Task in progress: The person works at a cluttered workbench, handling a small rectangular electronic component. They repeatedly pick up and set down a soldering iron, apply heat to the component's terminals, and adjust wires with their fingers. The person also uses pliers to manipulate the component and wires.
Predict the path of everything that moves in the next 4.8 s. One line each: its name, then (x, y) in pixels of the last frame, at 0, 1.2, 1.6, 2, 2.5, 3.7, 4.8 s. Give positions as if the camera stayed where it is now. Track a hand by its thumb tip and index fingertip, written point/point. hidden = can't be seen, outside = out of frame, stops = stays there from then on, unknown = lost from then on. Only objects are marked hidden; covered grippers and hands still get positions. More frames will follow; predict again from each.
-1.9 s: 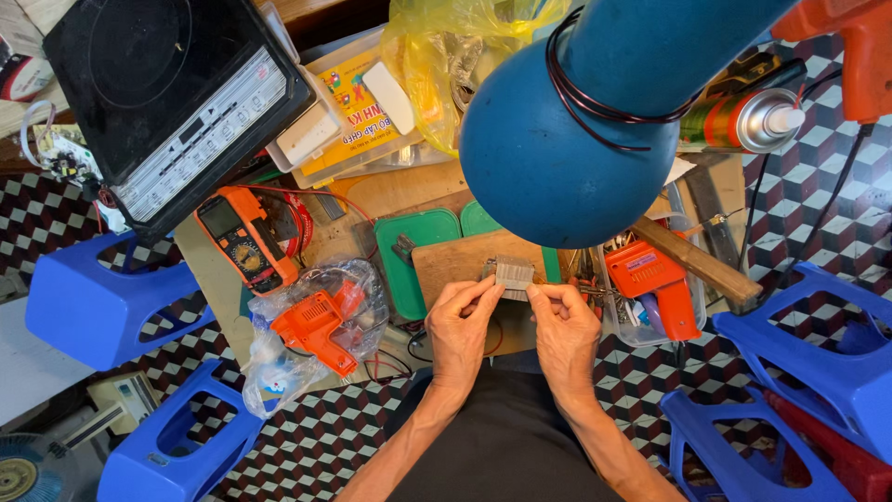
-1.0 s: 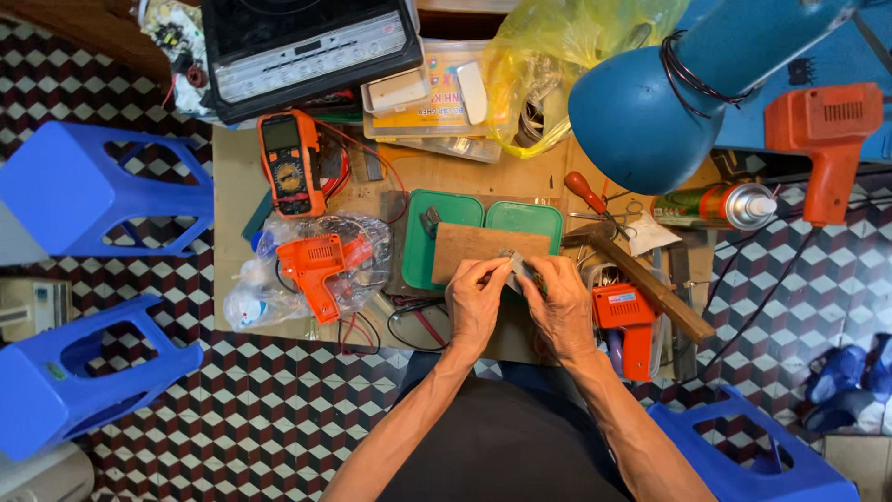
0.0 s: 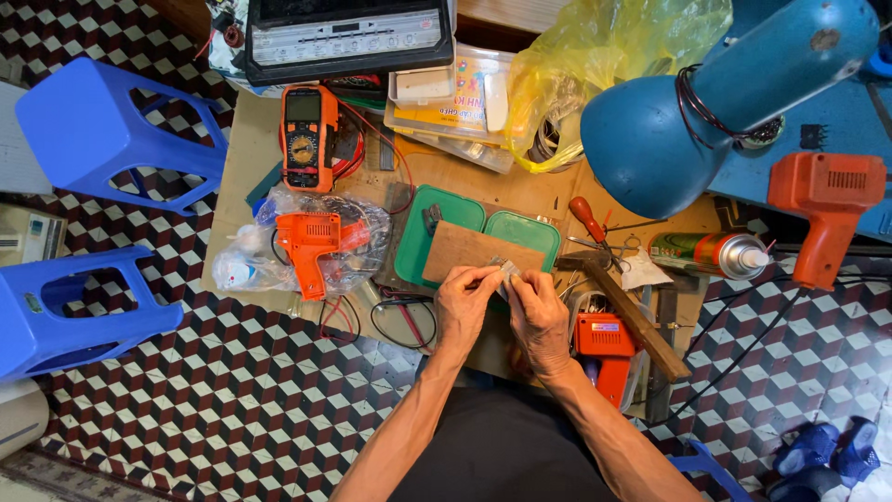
small thin metal strip: hidden (401, 298) (404, 275) (408, 260) (436, 241) (482, 246) hidden
red-handled pliers: (520, 358) (520, 358) (530, 324) (538, 323) (546, 324) (457, 370) (444, 336)
left hand: (500, 277)/(497, 269) (396, 297)/(399, 278) (392, 285)/(401, 269) (402, 268)/(403, 225) (414, 244)/(421, 187) (461, 242)/(474, 229) (443, 252)/(497, 279)
right hand: (510, 287)/(516, 278) (536, 363)/(535, 367) (529, 332)/(546, 333) (539, 320)/(551, 334) (532, 326)/(541, 336) (473, 355)/(456, 341) (454, 333)/(430, 352)

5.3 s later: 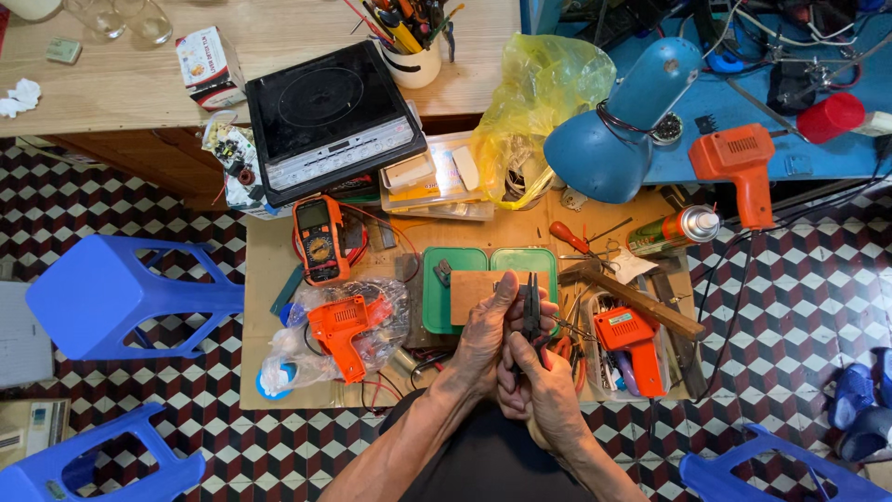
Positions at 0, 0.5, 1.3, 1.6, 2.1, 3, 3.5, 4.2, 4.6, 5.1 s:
red-handled pliers: (531, 321) (527, 321) (561, 345) (559, 349) (557, 356) stops
wooden-handled hammer: (631, 297) (631, 297) (631, 297) (631, 297) (631, 297) (631, 297) (631, 297) (631, 297) (631, 297) (612, 292)
left hand: (502, 280)/(537, 295) (499, 277)/(533, 293) (498, 313)/(507, 302) (516, 327)/(522, 320) (505, 304)/(491, 287) (512, 307)/(506, 294) (528, 311)/(504, 294) stops
right hand: (521, 338)/(509, 362) (517, 335)/(507, 359) (561, 360)/(576, 352) (545, 336)/(548, 311) (547, 307)/(550, 296) (530, 307)/(534, 298) (543, 310)/(539, 298) (532, 305)/(540, 302) (531, 308)/(538, 313) (601, 294)/(613, 281)

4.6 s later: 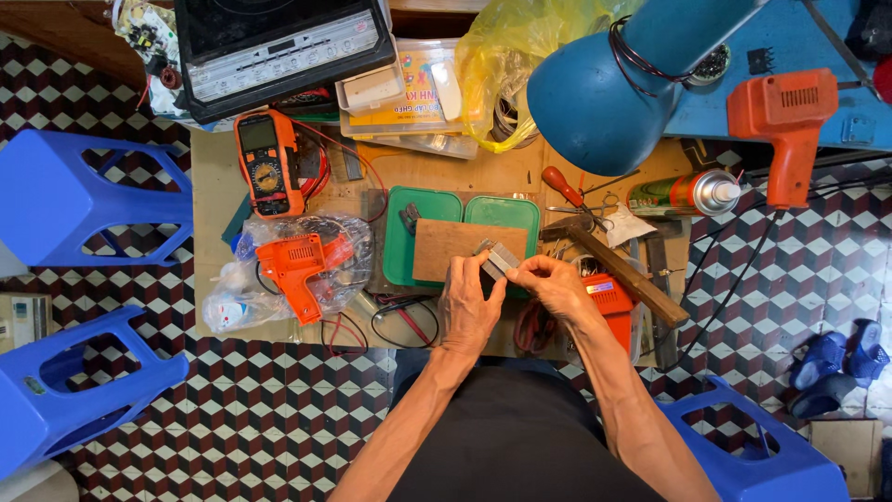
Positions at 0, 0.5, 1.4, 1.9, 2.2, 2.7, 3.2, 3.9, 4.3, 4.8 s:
wooden-handled hammer: (619, 268) (610, 263) (567, 289) (555, 291) (547, 295) (548, 293) (550, 294) (574, 299) (594, 324) (579, 361)
left hand: (504, 281)/(484, 255) (504, 281)/(483, 253) (503, 284)/(484, 253) (498, 284)/(482, 253) (497, 284)/(483, 253) (498, 284)/(483, 253) (500, 282)/(483, 251) (509, 282)/(476, 262) (476, 269)/(473, 233) (474, 279)/(507, 251)
right hand: (511, 274)/(518, 279) (597, 267)/(614, 253) (569, 313)/(573, 290) (560, 318)/(562, 300) (554, 322)/(555, 304) (557, 322)/(558, 299) (555, 322)/(556, 296) (570, 322)/(577, 297) (577, 336)/(593, 324) (561, 375)/(578, 371)

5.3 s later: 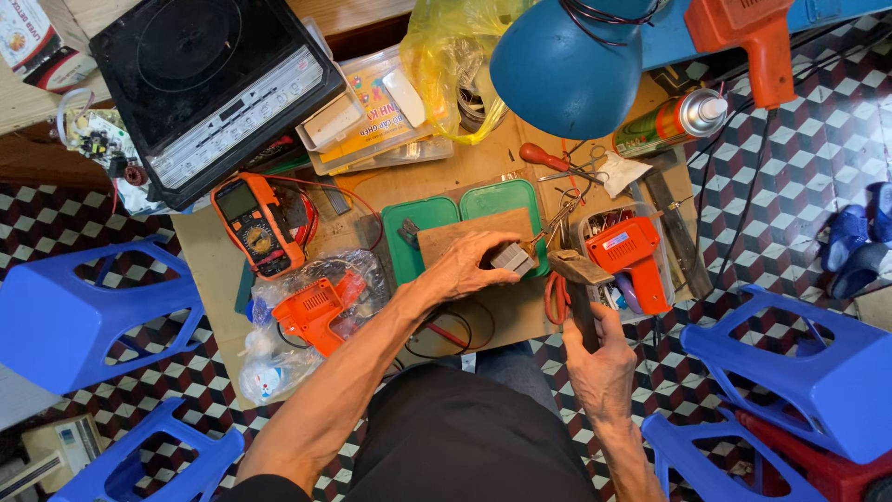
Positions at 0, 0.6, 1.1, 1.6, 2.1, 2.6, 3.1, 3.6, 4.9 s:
wooden-handled hammer: (581, 303) (558, 297) (548, 288) (555, 294) (555, 292) (552, 286) (597, 314) (607, 311) (602, 306)
left hand: (516, 281)/(519, 238) (515, 266)/(515, 241) (515, 267)/(513, 246) (516, 266)/(513, 245) (517, 265)/(513, 246) (519, 266)/(514, 246) (519, 271)/(500, 237) (515, 256)/(512, 228) (506, 260)/(499, 254)
right hand: (568, 323)/(582, 311) (547, 310)/(558, 287) (545, 302)/(549, 276) (547, 307)/(559, 284) (546, 302)/(552, 276) (542, 299)/(555, 275) (585, 328)/(598, 306) (594, 325)/(602, 305) (591, 322)/(591, 307)

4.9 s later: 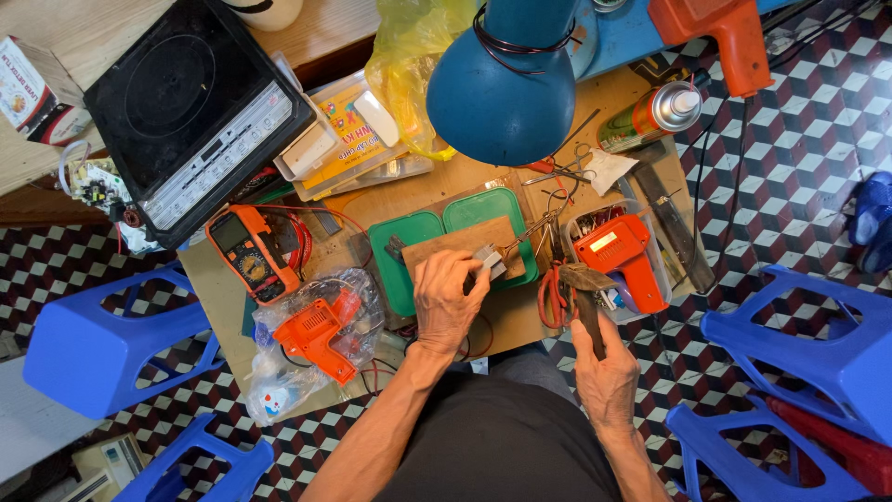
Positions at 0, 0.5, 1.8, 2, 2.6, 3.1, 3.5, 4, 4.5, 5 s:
wooden-handled hammer: (588, 311) (549, 291) (535, 298) (545, 298) (545, 295) (540, 296) (542, 298) (533, 304) (632, 295) (629, 251)
left hand: (484, 272)/(476, 267) (478, 281)/(465, 258) (467, 280)/(458, 272) (468, 280)/(459, 270) (465, 281)/(458, 272) (471, 286)/(469, 272) (471, 278)/(466, 267) (476, 273)/(466, 267) (485, 287)/(472, 262) (489, 271)/(471, 253)
right hand: (577, 328)/(578, 312) (542, 310)/(549, 286) (530, 316)/(539, 291) (537, 316)/(543, 296) (538, 315)/(544, 295) (534, 314)/(540, 294) (536, 318)/(544, 295) (523, 322)/(532, 301) (619, 310)/(639, 293) (631, 268)/(635, 244)

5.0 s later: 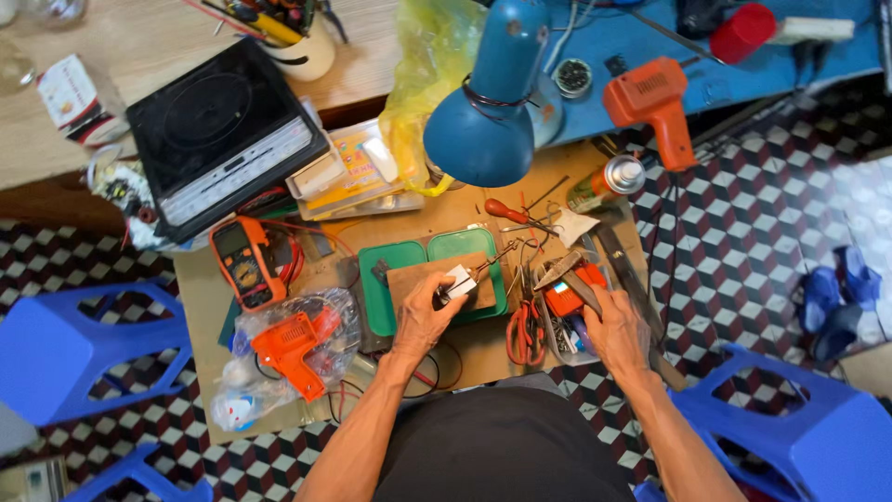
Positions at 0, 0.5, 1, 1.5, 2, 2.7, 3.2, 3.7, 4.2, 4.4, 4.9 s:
wooden-handled hammer: (584, 291) (581, 231) stops
left hand: (462, 299)/(448, 282) (447, 283)/(441, 275) (463, 302)/(450, 267) (462, 300)/(446, 267) (462, 308)/(445, 270) (456, 314)/(445, 279) (447, 282)/(451, 280) (450, 285)/(452, 281) (449, 282)/(453, 280) stops
right hand: (587, 309)/(591, 288) (475, 286)/(482, 277) (474, 294)/(474, 287) (470, 290)/(476, 276) (465, 286)/(468, 282) (463, 286)/(464, 282) (462, 285)/(467, 280) (463, 288)/(468, 283) (463, 286)/(466, 281) stops

